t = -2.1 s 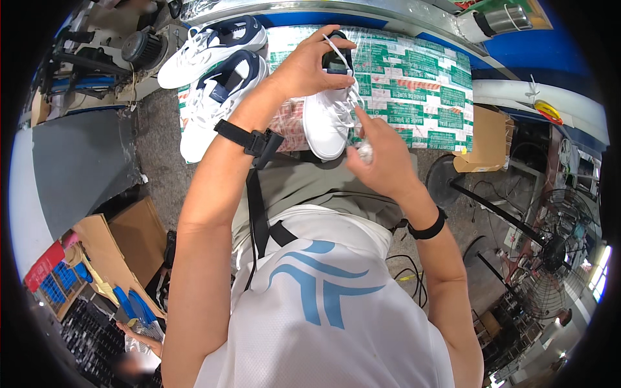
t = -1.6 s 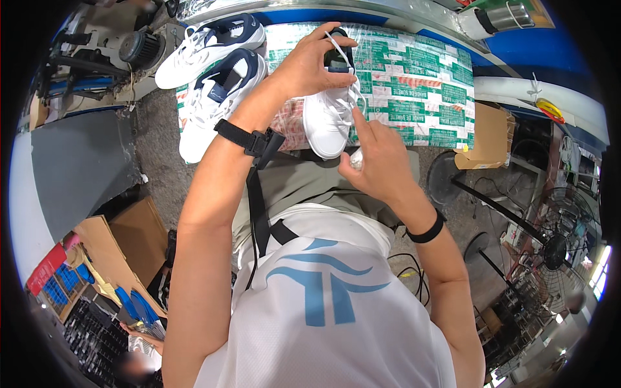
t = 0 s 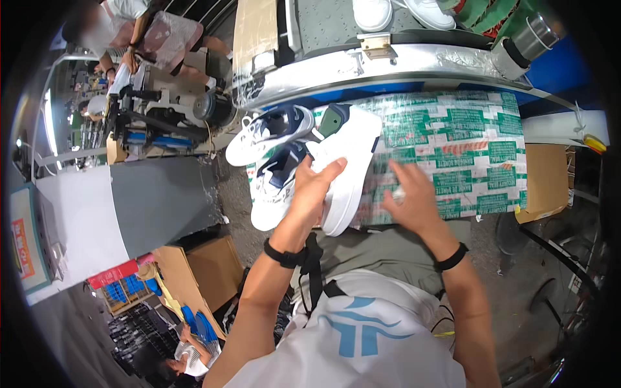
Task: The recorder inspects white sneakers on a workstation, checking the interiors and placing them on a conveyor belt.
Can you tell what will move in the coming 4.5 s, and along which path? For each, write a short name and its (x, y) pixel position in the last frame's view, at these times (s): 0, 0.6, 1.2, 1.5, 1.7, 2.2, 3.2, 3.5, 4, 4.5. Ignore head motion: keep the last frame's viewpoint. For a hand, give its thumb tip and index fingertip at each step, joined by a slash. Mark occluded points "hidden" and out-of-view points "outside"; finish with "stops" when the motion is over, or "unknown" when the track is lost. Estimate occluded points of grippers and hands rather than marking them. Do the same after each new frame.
white sneaker with green last: (344, 165) (231, 29) (244, 27) (244, 27) (244, 27) (244, 27) hidden hidden hidden hidden
white sneaker with green last: (373, 14) (373, 14) outside (299, 57) (340, 143) (368, 171) (370, 169) (368, 174) (369, 181) (373, 189)
lace hook tool with white handle: (398, 195) (410, 181) (410, 183) (407, 176) (411, 174) (396, 208) (345, 228) (373, 241) (402, 247) (436, 193)
left hand: (342, 154)/(329, 146) outside outside (312, 64)/(302, 49) (349, 149)/(331, 128) (351, 164)/(350, 167) (366, 148)/(365, 111) (365, 149)/(361, 111) (375, 153)/(369, 114) (384, 167)/(373, 128)
right hand: (384, 197)/(389, 165) (403, 177)/(408, 157) (403, 178)/(409, 161) (402, 173)/(409, 158) (405, 173)/(412, 154) (382, 209)/(398, 172) (331, 238)/(331, 199) (360, 250)/(357, 213) (393, 245)/(395, 200) (427, 193)/(441, 157)

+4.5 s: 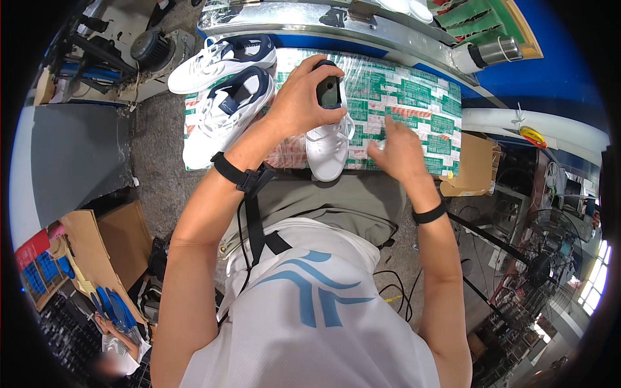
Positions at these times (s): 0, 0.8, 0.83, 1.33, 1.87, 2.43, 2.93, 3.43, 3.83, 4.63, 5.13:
white sneaker with green last: (328, 131) (320, 129) (320, 130) (322, 129) (318, 121) (322, 127) (320, 127) (319, 128) (318, 128) (317, 123) (320, 127)
lace hook tool with white handle: (381, 147) (371, 176) (367, 168) (357, 193) (320, 168) (352, 186) (343, 188) (350, 197) (347, 166) (335, 172) (337, 171)
left hand: (342, 112)/(338, 76) (328, 104)/(324, 70) (328, 104)/(323, 69) (329, 102)/(324, 67) (333, 101)/(326, 66) (332, 102)/(326, 67) (330, 102)/(327, 67) (328, 102)/(324, 66) (331, 101)/(326, 67) (329, 99)/(325, 63) (334, 106)/(333, 70)
right hand: (373, 146)/(389, 117) (356, 179)/(362, 143) (352, 173)/(357, 138) (346, 189)/(354, 143) (310, 167)/(318, 123) (335, 188)/(335, 143) (325, 192)/(330, 146) (340, 195)/(347, 155) (333, 166)/(342, 127) (325, 168)/(334, 124) (328, 171)/(337, 127)

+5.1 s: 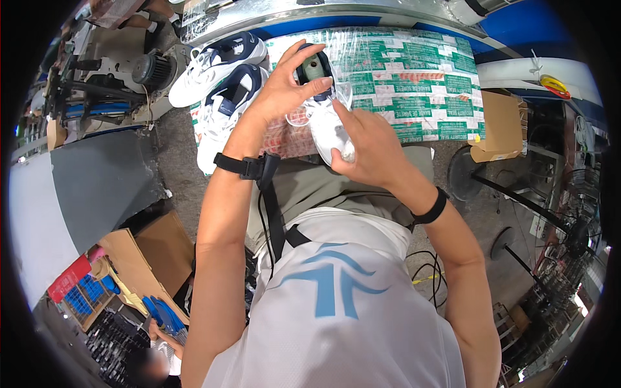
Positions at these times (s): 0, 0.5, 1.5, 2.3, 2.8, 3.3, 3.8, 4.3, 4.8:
white sneaker with green last: (324, 109) (327, 110) outside outside outside outside hidden hidden hidden
white sneaker with green last: hidden hidden outside outside (281, 7) (334, 101) (330, 94) (332, 104) (333, 111)
lace hook tool with white handle: (347, 151) (374, 122) (389, 107) (373, 109) (374, 102) (408, 99) (333, 141) (300, 186) (364, 148)
left hand: (332, 84)/(323, 48) (339, 98)/(300, 76) outside outside outside/(256, 2) (305, 93)/(297, 81) (331, 77)/(320, 40) (329, 78)/(330, 41) (346, 84)/(341, 51)
right hand: (339, 153)/(338, 106) (359, 125)/(371, 85) (382, 105)/(399, 69) (365, 106)/(386, 73) (365, 100)/(389, 67) (388, 99)/(407, 72) (329, 138)/(325, 95) (298, 188)/(286, 154) (355, 148)/(360, 101)

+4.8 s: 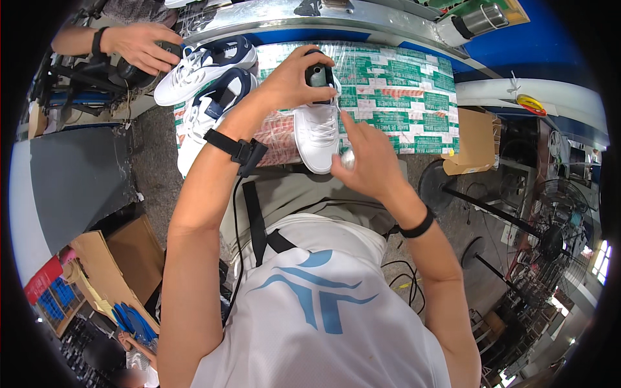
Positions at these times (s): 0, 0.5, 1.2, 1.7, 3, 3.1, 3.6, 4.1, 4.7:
lace hook tool with white handle: (346, 159) (362, 169) (353, 149) (378, 193) (326, 164) (324, 165) (365, 187) (323, 171) (337, 172)
right hand: (338, 158)/(347, 113) (346, 179)/(353, 136) (337, 155)/(349, 114) (361, 195)/(372, 157) (319, 164)/(327, 113) (316, 163)/(322, 117) (347, 196)/(346, 147) (310, 167)/(322, 122) (321, 173)/(328, 129)

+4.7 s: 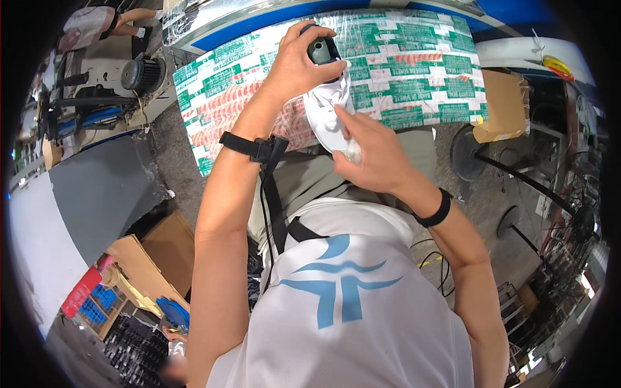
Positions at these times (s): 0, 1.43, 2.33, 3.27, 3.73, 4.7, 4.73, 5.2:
white sneaker with green last: (329, 99) (326, 98) (327, 98) (271, 87) outside outside stops
white sneaker with green last: hidden hidden hidden outside outside outside outside (307, 93)
lace hook tool with white handle: (353, 152) (356, 140) (359, 158) (332, 105) (368, 87) (370, 84) (370, 83) (376, 76)
left hand: (339, 66)/(331, 35) (339, 65)/(331, 35) (337, 69)/(330, 38) (266, 85)/(248, 82) outside outside outside (318, 104)/(284, 81)
right hand: (337, 155)/(338, 107) (345, 142)/(348, 94) (348, 156)/(351, 107) (319, 108)/(318, 71) (359, 83)/(360, 57) (361, 81)/(363, 63) (360, 80)/(362, 62) (368, 72)/(369, 56)

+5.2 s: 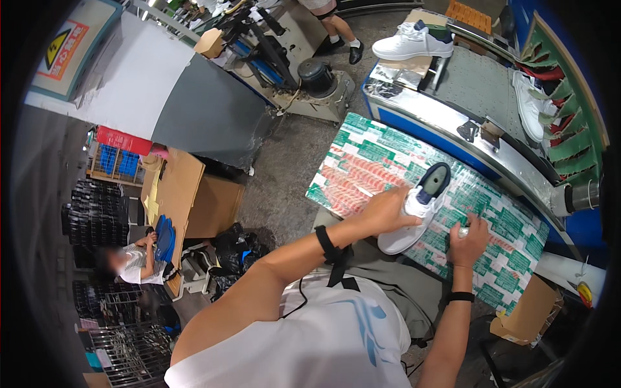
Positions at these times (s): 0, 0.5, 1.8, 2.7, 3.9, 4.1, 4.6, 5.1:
white sneaker with green last: (415, 209) (411, 206) (411, 211) (407, 220) (405, 219) (405, 221) (406, 215) (403, 221)
lace hook tool with white handle: (463, 232) (414, 256) (420, 242) (414, 256) (394, 288) (392, 276) (387, 249) (390, 269)
left hand: (416, 221)/(409, 188) (382, 156)/(380, 158) (433, 197)/(456, 163) (420, 211)/(441, 168) (415, 207)/(427, 162) stops
right hand: (460, 225)/(470, 214) (404, 251)/(433, 221) (399, 244)/(426, 214) (408, 253)/(432, 224) (387, 284)/(411, 248) (382, 271)/(409, 235) (376, 249)/(400, 219) (383, 267)/(404, 232)

